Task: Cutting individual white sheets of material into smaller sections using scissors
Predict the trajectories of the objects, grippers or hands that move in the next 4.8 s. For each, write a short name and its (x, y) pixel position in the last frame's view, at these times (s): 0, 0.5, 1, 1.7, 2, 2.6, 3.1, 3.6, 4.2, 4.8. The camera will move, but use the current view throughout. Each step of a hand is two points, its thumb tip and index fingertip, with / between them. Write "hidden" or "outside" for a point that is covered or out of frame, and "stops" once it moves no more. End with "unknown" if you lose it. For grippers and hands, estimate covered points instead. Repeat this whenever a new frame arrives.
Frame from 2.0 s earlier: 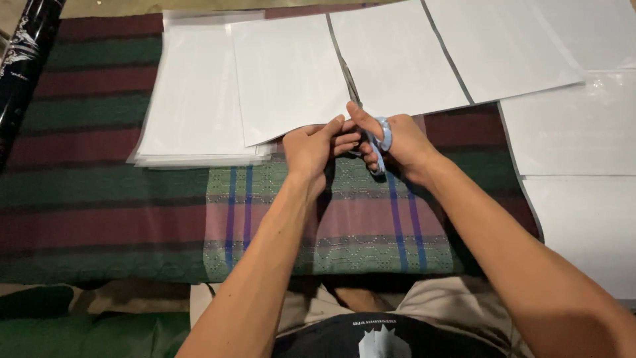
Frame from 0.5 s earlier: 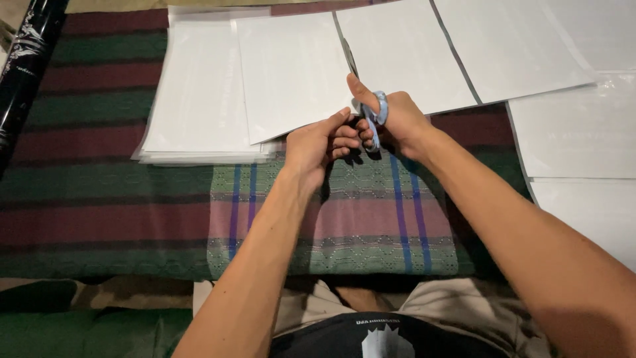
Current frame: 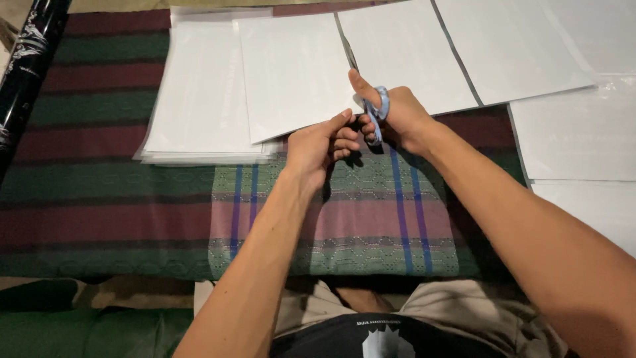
scissors with light blue handles: (362, 89) (359, 85) (359, 78) (357, 74) (354, 63) (350, 57) (351, 51) (350, 55) (348, 52) (386, 52)
left hand: (351, 112)/(354, 120) (348, 108)/(353, 115) (347, 107)/(352, 114) (350, 108)/(357, 115) (351, 110)/(358, 118) (353, 110)/(359, 119) (353, 108)/(364, 125) (336, 92)/(316, 65) (333, 100)/(315, 74) (291, 100)/(255, 76)
right hand: (347, 74)/(362, 110) (342, 69)/(358, 110) (341, 65)/(354, 102) (337, 59)/(364, 95) (333, 46)/(361, 83) (331, 38)/(363, 72) (330, 34)/(364, 68) (332, 32)/(346, 72) (329, 34)/(349, 70) (366, 82)/(394, 90)

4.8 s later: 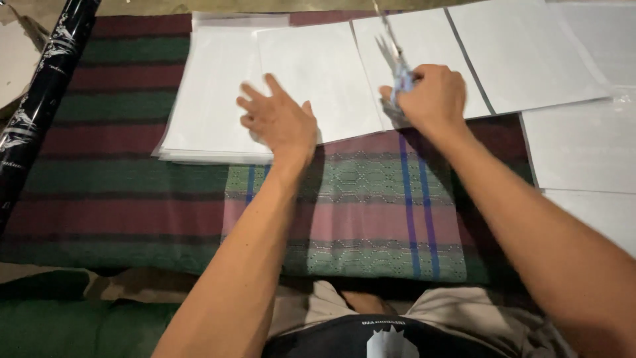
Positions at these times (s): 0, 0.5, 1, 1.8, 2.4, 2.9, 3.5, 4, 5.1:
scissors with light blue handles: (399, 60) (426, 73) (426, 73) (425, 73) (426, 74) (426, 74) (429, 74) (448, 73) (400, 112)
white laminated sheet: (315, 83) (299, 87) (235, 91) (227, 88) (228, 84) (230, 89) stops
white laminated sheet: (419, 68) (419, 68) (419, 68) (419, 68) (419, 68) (419, 68) (419, 68) (413, 67) (344, 47)
white laminated sheet: (527, 54) (527, 54) (527, 54) (527, 54) (527, 54) (527, 54) (527, 54) (524, 52) (452, 51)
left hand: (305, 104)/(271, 81) (256, 97)/(236, 82) (191, 106)/(180, 97) (185, 106)/(174, 105) (190, 100)/(174, 91) (187, 104)/(175, 96) (189, 106)/(137, 78) (399, 108)/(368, 82) (304, 61)/(301, 64)
right hand: (378, 88)/(405, 97) (405, 111)/(444, 89) (406, 109)/(441, 90) (406, 109)/(440, 91) (405, 109)/(441, 90) (404, 109)/(441, 90) (406, 111)/(442, 91) (416, 110)/(460, 91) (400, 114)/(407, 145)

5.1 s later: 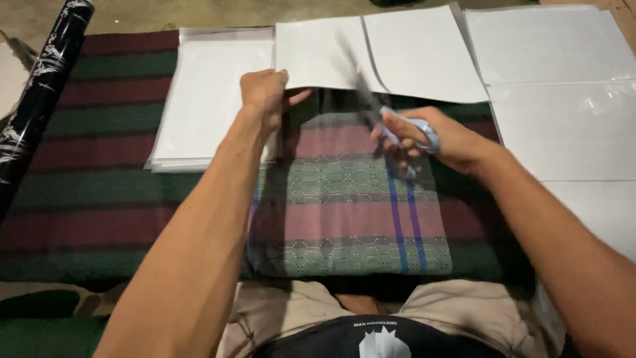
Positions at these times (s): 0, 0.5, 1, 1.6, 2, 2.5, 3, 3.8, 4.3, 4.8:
scissors with light blue handles: (378, 111) (368, 138) (369, 136) (361, 139) (356, 140) (355, 142) stops
white laminated sheet: (324, 55) (321, 59) (289, 70) (291, 68) (290, 75) stops
white laminated sheet: (422, 54) (418, 59) (388, 67) (391, 60) (392, 65) (388, 66) stops
left hand: (287, 69)/(284, 72) (276, 72)/(278, 76) (233, 86)/(223, 85) (339, 108)/(348, 106) (340, 116)/(344, 115) (337, 116)/(341, 118) (338, 117)/(341, 118) (339, 119)/(342, 122) stops
right hand: (377, 113)/(386, 143) (381, 100)/(363, 168) (364, 105)/(356, 159) (342, 123)/(345, 166) (335, 125)/(341, 164) (333, 139)/(342, 167) (333, 138)/(342, 167) (332, 140)/(343, 172) (334, 141)/(345, 173) (332, 147)/(346, 176)

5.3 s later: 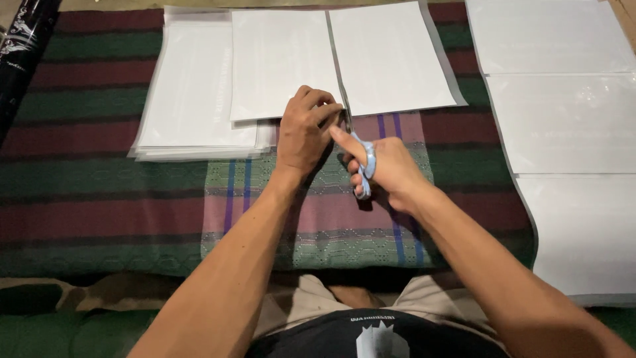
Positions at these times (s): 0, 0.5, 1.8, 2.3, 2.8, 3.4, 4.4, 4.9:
scissors with light blue handles: (354, 133) (356, 120) (355, 106) (355, 110) (355, 100) (355, 92) (350, 85) (348, 88)
white laminated sheet: (283, 64) (286, 70) (286, 74) (285, 74) (285, 78) stops
left hand: (338, 111)/(341, 111) (342, 112)/(344, 112) (344, 111)/(344, 101) (342, 113)/(342, 104) (346, 112)/(345, 101) (339, 108)/(339, 97) (341, 105)/(340, 96) (322, 92)/(323, 99)
right hand: (332, 131)/(345, 161) (335, 113)/(348, 146) (337, 99)/(350, 131) (337, 108)/(351, 130) (335, 86)/(350, 124) (336, 75)/(349, 118) (332, 73)/(347, 114) (332, 81)/(351, 113)

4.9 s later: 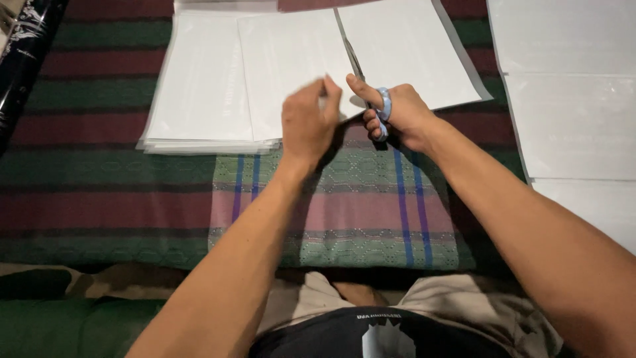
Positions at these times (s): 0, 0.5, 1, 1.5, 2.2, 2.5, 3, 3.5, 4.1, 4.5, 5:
scissors with light blue handles: (364, 85) (365, 77) (366, 88) (446, 60) (417, 71) (429, 59) (395, 122) (383, 113) (385, 116) (366, 96) (365, 99)
white laminated sheet: (297, 73) (300, 77) (299, 83) (300, 86) (305, 93) stops
white laminated sheet: (408, 54) (412, 52) (414, 49) (409, 60) (425, 80) stops
left hand: (336, 88)/(336, 95) (335, 90)/(316, 66) (335, 98)/(316, 75) (334, 100)/(315, 76) (338, 111)/(320, 86) (339, 114)/(321, 89) (366, 99)/(332, 78) (366, 94)/(335, 90) (357, 99)/(337, 90) (356, 86)/(336, 89) (340, 82)/(333, 83)
right hand: (347, 76)/(365, 110) (347, 67)/(365, 102) (348, 82)/(366, 116) (443, 95)/(460, 87) (385, 109)/(437, 92) (385, 95)/(433, 94) (387, 98)/(392, 142) (375, 79)/(383, 132) (382, 89)/(385, 139) (353, 87)/(362, 124) (349, 91)/(360, 125)

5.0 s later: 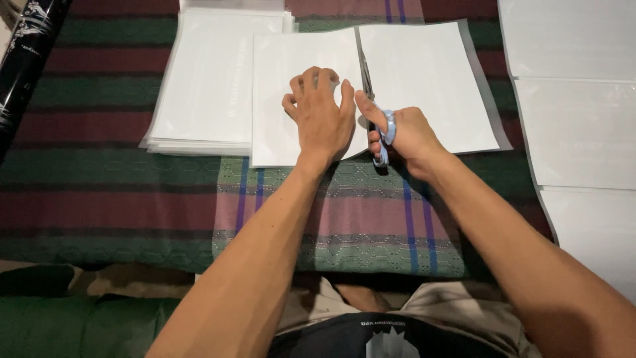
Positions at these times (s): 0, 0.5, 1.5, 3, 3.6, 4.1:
scissors with light blue handles: (372, 101) (372, 92) (366, 74) (365, 68) stops
right hand: (356, 93)/(367, 128) (351, 80)/(364, 115) (346, 58)/(362, 96) stops

